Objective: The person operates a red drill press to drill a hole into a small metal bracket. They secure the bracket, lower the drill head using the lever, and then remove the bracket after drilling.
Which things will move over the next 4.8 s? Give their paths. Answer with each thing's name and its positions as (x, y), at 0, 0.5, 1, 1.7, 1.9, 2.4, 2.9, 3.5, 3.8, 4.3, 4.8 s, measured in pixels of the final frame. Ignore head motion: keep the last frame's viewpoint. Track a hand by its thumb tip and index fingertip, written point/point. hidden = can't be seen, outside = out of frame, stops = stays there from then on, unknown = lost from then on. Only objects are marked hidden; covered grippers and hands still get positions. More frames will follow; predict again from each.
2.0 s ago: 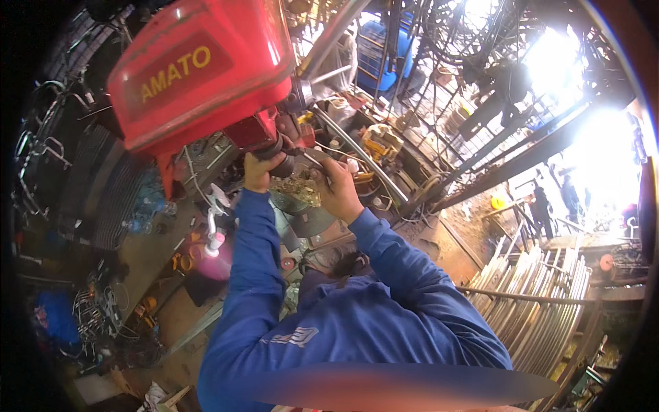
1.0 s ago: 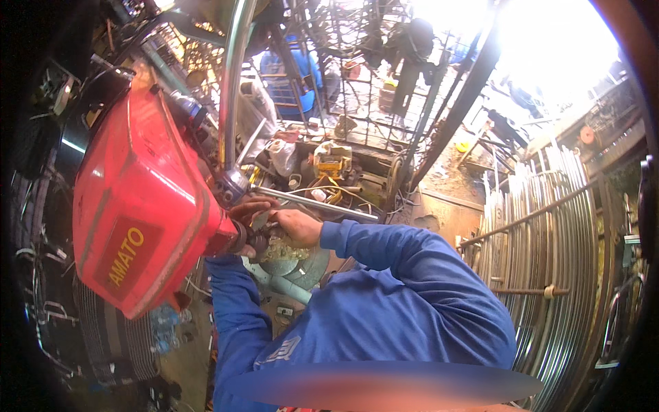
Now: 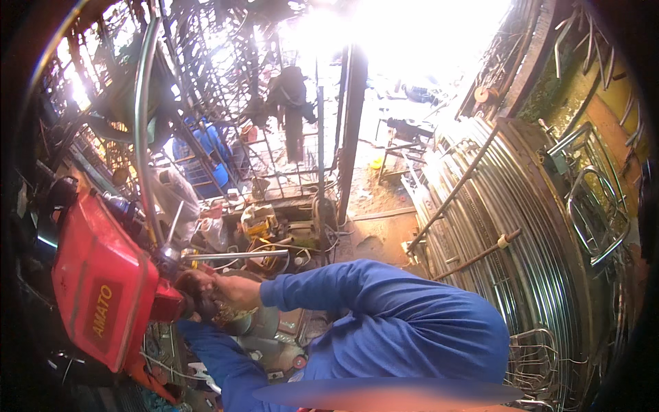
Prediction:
small metal chuck key: hidden hidden hidden (216, 298) (220, 293) hidden hidden hidden hidden (227, 292) (231, 278)
left hand: (212, 295)/(209, 266) (204, 294)/(201, 270) (197, 300)/(188, 278) (211, 314)/(190, 305) (218, 309)/(191, 304) (201, 301)/(197, 276) (195, 304)/(206, 287) (203, 302)/(200, 280) (212, 299)/(199, 281) (218, 311)/(198, 304) (216, 291)/(201, 266)
right hand: (216, 294)/(208, 281) (215, 299)/(203, 274) (221, 298)/(197, 271) (225, 291)/(219, 287) (225, 296)/(218, 290) (228, 282)/(221, 288) (219, 295)/(221, 284) (233, 293)/(228, 288) (230, 282)/(224, 272) (232, 294)/(227, 289) (230, 290)/(219, 283)

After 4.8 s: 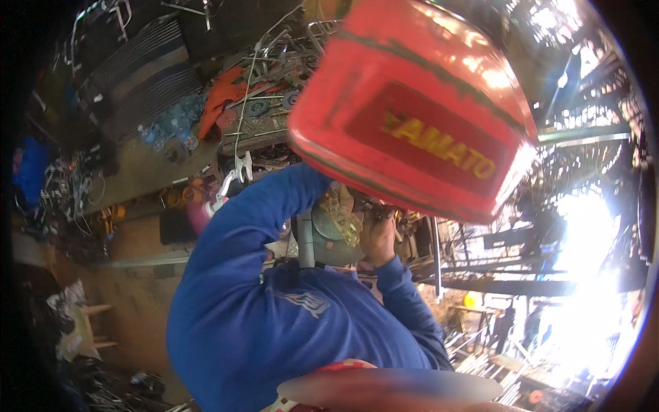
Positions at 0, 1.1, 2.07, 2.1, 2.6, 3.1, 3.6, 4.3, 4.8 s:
flat silver metal bar (bracket): (306, 237) (306, 237) (306, 237) (306, 237) (308, 216) (289, 226) (275, 227) (335, 228) (326, 231)
long curved steel feed lever: (582, 135) hidden hidden hidden hidden hidden hidden (503, 108) (530, 170)
small metal chuck key: (379, 211) (400, 210) (253, 210) (251, 200) hidden hidden hidden hidden hidden
left hand: (371, 205)/(391, 180) (414, 238)/(438, 211) (264, 219)/(265, 194) (260, 211)/(259, 189) (319, 250)/(320, 251) (287, 256)/(290, 257) (273, 257)/(266, 252) (317, 246)/(300, 236) (311, 245)/(294, 233)
right hand: (366, 211)/(372, 199) (390, 208)/(404, 198) (276, 260)/(275, 232) (276, 262)/(273, 234) (343, 267)/(340, 236) (375, 116)/(380, 89) (359, 114)/(364, 100) (568, 130)/(574, 101) (592, 268)/(609, 239)

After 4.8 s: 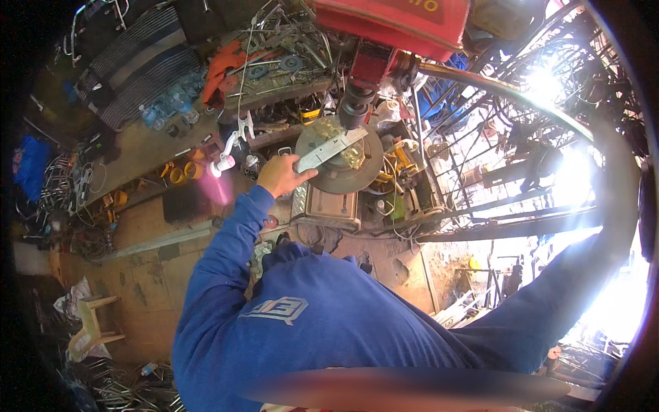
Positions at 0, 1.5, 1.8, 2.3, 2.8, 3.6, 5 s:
flat silver metal bar (bracket): (329, 150) (333, 149) (343, 146) (345, 143) (344, 139) (347, 133) (350, 129)
long curved steel feed lever: (510, 92) (446, 152) (434, 154) (430, 155) (433, 156) (426, 156) (422, 159)
left hand: (315, 174)/(298, 169) (320, 172)/(305, 166) (317, 171)/(302, 163) (313, 176)/(299, 160) (310, 177)/(298, 159) (305, 179)/(293, 159) (301, 181)/(291, 163)
right hand: (583, 144)/(589, 116) (458, 234)/(470, 208) (435, 229)/(441, 222) (432, 228)/(439, 217) (432, 225)/(437, 217) (427, 221)/(433, 214) (423, 218)/(429, 208)

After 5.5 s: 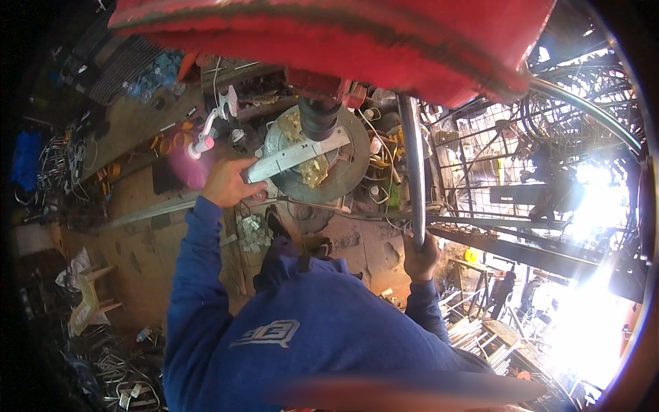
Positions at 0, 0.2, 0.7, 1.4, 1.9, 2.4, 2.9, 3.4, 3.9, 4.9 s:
long curved steel feed lever: (416, 168) (415, 168) (414, 173) (415, 173) (419, 166) (424, 165) (424, 164) (424, 163) (426, 158) (421, 158)
right hand: (404, 237)/(414, 227) (403, 236)/(414, 228) (402, 236)/(414, 227) (403, 228)/(415, 220) (406, 227)/(417, 218) (406, 226)/(416, 219) (407, 224)/(418, 217) (407, 223)/(420, 215) stops

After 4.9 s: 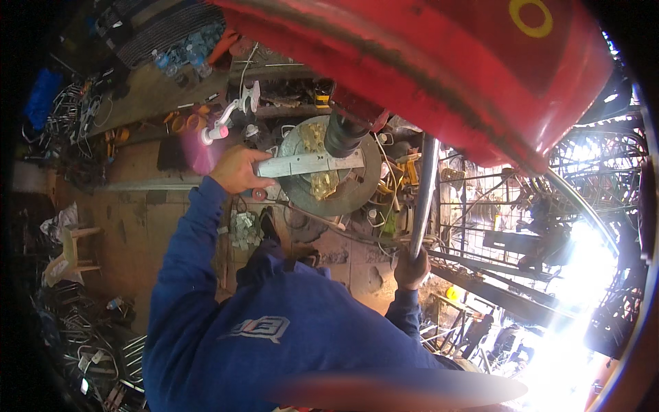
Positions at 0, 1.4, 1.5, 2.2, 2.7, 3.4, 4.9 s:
left hand: (271, 183)/(271, 161) (270, 181)/(270, 155) (270, 180)/(270, 154) (268, 180)/(267, 154) (267, 178)/(266, 151) (267, 177)/(266, 149) (270, 172)/(271, 146)
right hand: (402, 247)/(414, 241) (405, 243)/(412, 243) (406, 242)/(412, 243) (405, 243)/(412, 242) (407, 244)/(412, 242) (408, 243)/(413, 240) (409, 233)/(414, 234)

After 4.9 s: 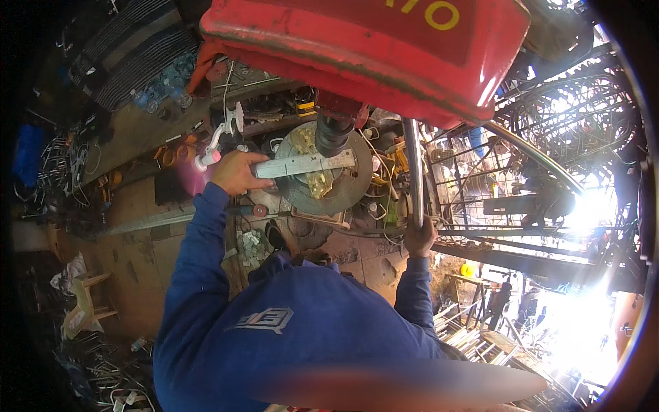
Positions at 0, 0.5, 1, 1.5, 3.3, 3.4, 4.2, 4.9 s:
flat silver metal bar (bracket): (305, 164) (306, 162) (306, 162) (307, 162) (319, 157) stops
long curved steel feed lever: (416, 170) (419, 164) (425, 165) (426, 168) (438, 159) (438, 159) (513, 208) (438, 61)
left hand: (268, 183)/(264, 159) (269, 182)/(267, 159) (271, 182)/(270, 160) (270, 174)/(270, 152) (277, 165)/(276, 148) (277, 163)/(275, 147) (275, 174)/(269, 150) (277, 181)/(271, 158)
right hand: (409, 215)/(415, 216) (411, 215)/(417, 212) (414, 212)/(420, 210) (416, 212)/(422, 208) (424, 201)/(428, 196) (424, 202)/(428, 198) (542, 315)/(569, 299) (578, 126)/(587, 105)

